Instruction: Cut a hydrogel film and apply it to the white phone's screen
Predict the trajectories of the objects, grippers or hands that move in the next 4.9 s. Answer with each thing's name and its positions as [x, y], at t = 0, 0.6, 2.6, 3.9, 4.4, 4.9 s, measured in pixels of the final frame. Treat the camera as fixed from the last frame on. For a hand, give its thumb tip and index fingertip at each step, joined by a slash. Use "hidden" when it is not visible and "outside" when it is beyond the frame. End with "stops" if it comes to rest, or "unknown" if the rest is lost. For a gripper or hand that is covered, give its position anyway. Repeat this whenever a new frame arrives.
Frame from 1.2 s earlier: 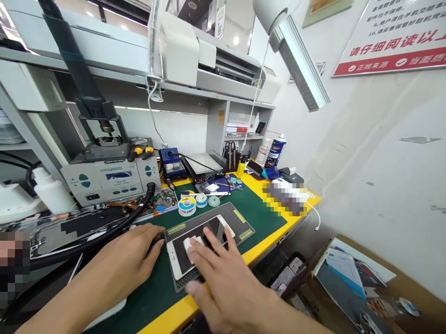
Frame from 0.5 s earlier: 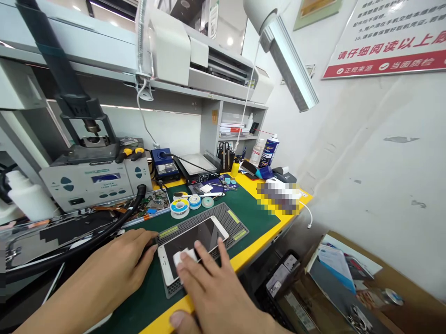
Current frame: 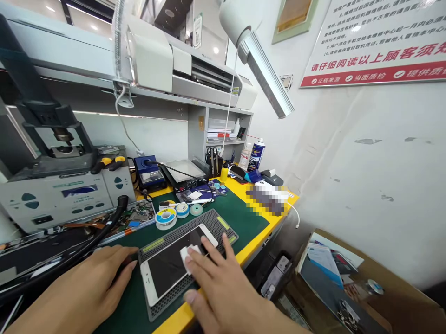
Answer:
small white cleaning wipe: [189, 255] [236, 205] [236, 205] [226, 203] [192, 248] [179, 247]
small yellow bottle: [224, 173] [224, 173] [230, 185] [219, 178] stops
left hand: [132, 259]/[137, 253] [130, 259]/[140, 257] [132, 263]/[139, 259] [138, 264]/[141, 264] stops
right hand: [187, 301]/[181, 262] [231, 186]/[232, 182] [225, 189]/[228, 186] [227, 205]/[227, 209] [199, 257]/[189, 247] [179, 274]/[171, 252]

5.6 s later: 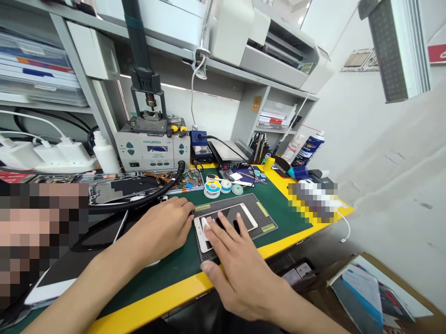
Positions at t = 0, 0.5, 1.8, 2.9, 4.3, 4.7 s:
small white cleaning wipe: [206, 225] [213, 228] [248, 217] [244, 213] [192, 217] [202, 236]
left hand: [192, 214]/[195, 214] [194, 215]/[196, 215] [212, 241]/[210, 211] [208, 245]/[210, 208] [185, 198]/[189, 184] [188, 201]/[192, 187]
right hand: [206, 263]/[204, 228] [212, 265]/[209, 231] [250, 248]/[243, 222] [246, 235]/[240, 212] [187, 245]/[189, 217] [199, 284]/[196, 240]

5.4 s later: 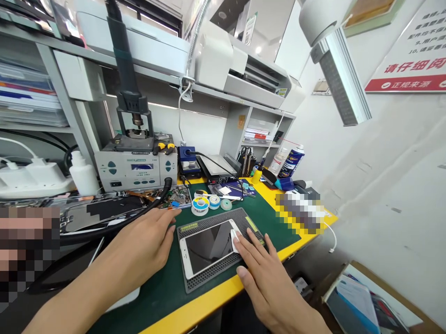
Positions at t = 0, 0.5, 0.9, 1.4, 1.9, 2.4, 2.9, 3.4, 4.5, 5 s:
small white cleaning wipe: [235, 240] [225, 220] [239, 237] [192, 263] [192, 236] [233, 225] [241, 239] [234, 243] [224, 228] [233, 215]
right hand: [239, 268]/[231, 239] [225, 240]/[222, 219] [243, 265]/[235, 237] [192, 318]/[185, 269] [189, 266]/[189, 236] [233, 244]/[230, 222] [244, 266]/[237, 238] [236, 274]/[230, 245] [240, 211]/[221, 219] [241, 206]/[230, 209]

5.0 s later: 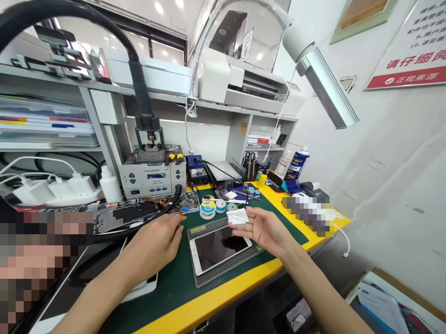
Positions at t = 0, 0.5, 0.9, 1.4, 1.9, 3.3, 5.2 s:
small white cleaning wipe: [238, 217] [221, 203] [220, 207] stops
clear hydrogel screen film: hidden hidden hidden hidden [239, 168] [224, 226] [221, 243]
left hand: [182, 227]/[184, 219] [183, 228]/[186, 222] [184, 226]/[187, 220] [182, 226]/[186, 221] [183, 228]/[187, 222] [203, 225]/[200, 230] [200, 236]/[191, 240]
right hand: [244, 208]/[234, 211] [223, 196]/[222, 196] [241, 172]/[242, 175] [236, 174]/[239, 175] [241, 169]/[243, 170] [250, 213]/[243, 203] [237, 223]/[237, 222]

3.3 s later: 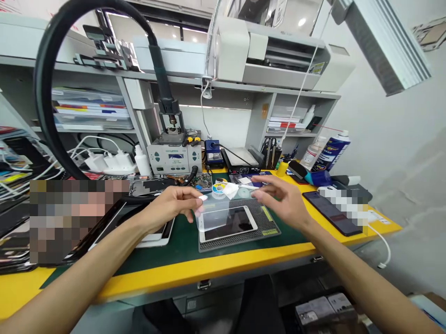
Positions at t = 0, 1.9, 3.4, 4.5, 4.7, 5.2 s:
clear hydrogel screen film: [227, 204] [225, 221] [227, 219] [224, 222] [224, 221] [227, 220]
left hand: [207, 200]/[205, 204] [207, 211]/[200, 214] [207, 213]/[206, 214] [205, 215]/[199, 213] [206, 214]/[201, 212] [212, 216]/[206, 212]
right hand: [254, 196]/[249, 185] [244, 206]/[245, 205] stops

